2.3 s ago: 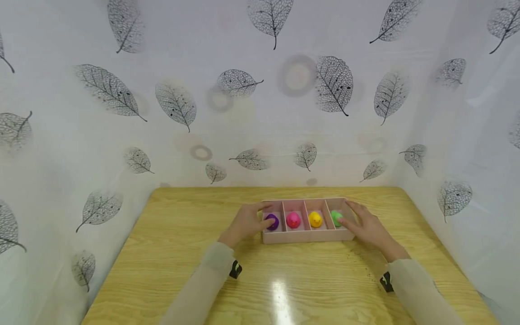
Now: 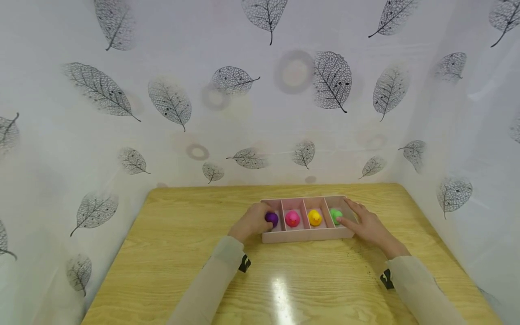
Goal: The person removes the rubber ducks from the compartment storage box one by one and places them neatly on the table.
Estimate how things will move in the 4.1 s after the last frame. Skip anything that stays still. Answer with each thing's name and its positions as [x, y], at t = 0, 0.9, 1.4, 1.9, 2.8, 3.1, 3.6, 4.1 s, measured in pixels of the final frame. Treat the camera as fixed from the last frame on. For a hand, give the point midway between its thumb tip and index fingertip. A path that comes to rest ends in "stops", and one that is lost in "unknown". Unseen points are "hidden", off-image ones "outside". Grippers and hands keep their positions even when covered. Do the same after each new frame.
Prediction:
purple rubber duck: [271, 219] [268, 209] [260, 207] [249, 206] [234, 211] [231, 213] [230, 217] [230, 218]
left hand: [274, 222] [270, 212] [261, 211] [251, 209] [236, 213] [233, 215] [230, 220] [230, 221]

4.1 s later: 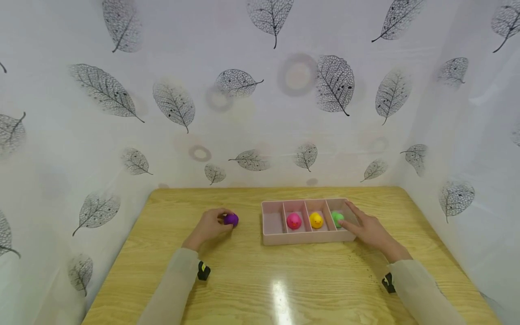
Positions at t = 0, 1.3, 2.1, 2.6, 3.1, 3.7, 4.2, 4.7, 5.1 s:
left hand: [232, 223] [234, 220] [257, 205] [273, 208] [285, 210] [294, 214] [297, 218] stops

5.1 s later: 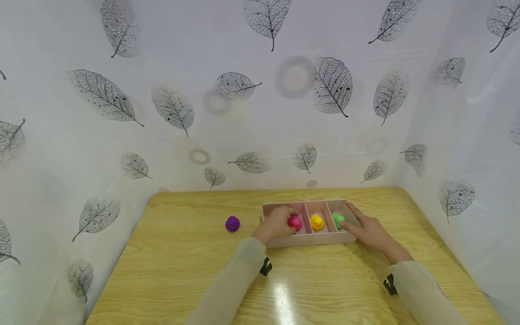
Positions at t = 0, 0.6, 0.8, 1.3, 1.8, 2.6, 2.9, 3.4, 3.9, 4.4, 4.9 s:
pink rubber duck: [295, 222] [296, 222] [295, 222] [296, 222] [297, 220] [288, 202] [281, 200] [265, 195] [245, 198] [231, 206] [216, 215]
left hand: [297, 223] [296, 224] [297, 225] [298, 226] [299, 221] [290, 204] [283, 201] [265, 196] [245, 199] [231, 207] [216, 214]

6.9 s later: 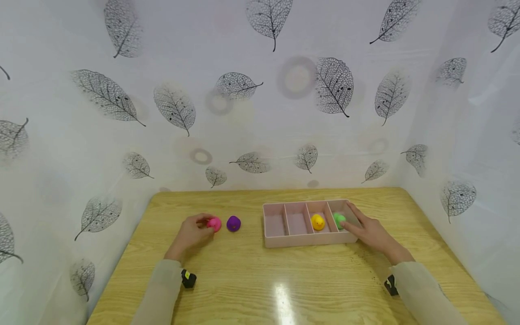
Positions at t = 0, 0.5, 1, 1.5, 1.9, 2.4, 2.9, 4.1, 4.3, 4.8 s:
left hand: [214, 225] [215, 219] [237, 206] [263, 205] [284, 208] [298, 210] [312, 214] [321, 219] stops

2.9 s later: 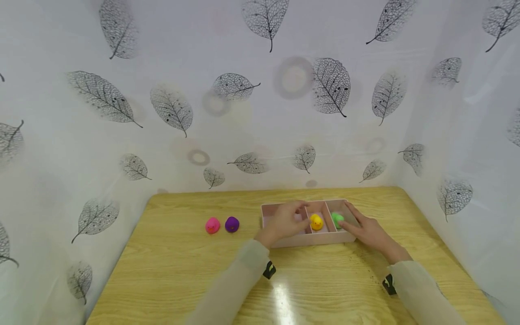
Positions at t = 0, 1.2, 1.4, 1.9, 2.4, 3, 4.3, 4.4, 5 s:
yellow rubber duck: [316, 221] [316, 221] [315, 220] [317, 221] [318, 223] [319, 221] [310, 208] [307, 207] [290, 203]
left hand: [310, 214] [319, 219] [318, 220] [319, 222] [319, 225] [321, 222] [313, 211] [310, 210] [292, 201]

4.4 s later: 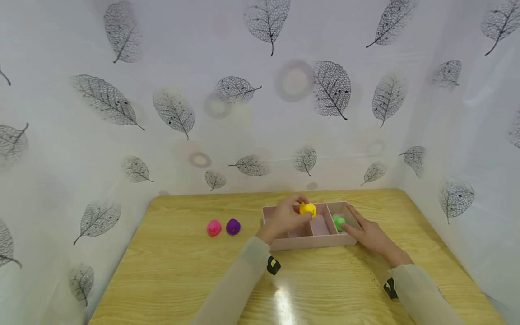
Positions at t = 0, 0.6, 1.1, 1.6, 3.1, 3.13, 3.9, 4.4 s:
yellow rubber duck: [308, 209] [291, 205] [275, 204] [259, 206] [212, 212] [211, 213] [198, 221] [195, 225]
left hand: [311, 212] [293, 203] [276, 203] [259, 205] [210, 210] [209, 211] [197, 218] [195, 223]

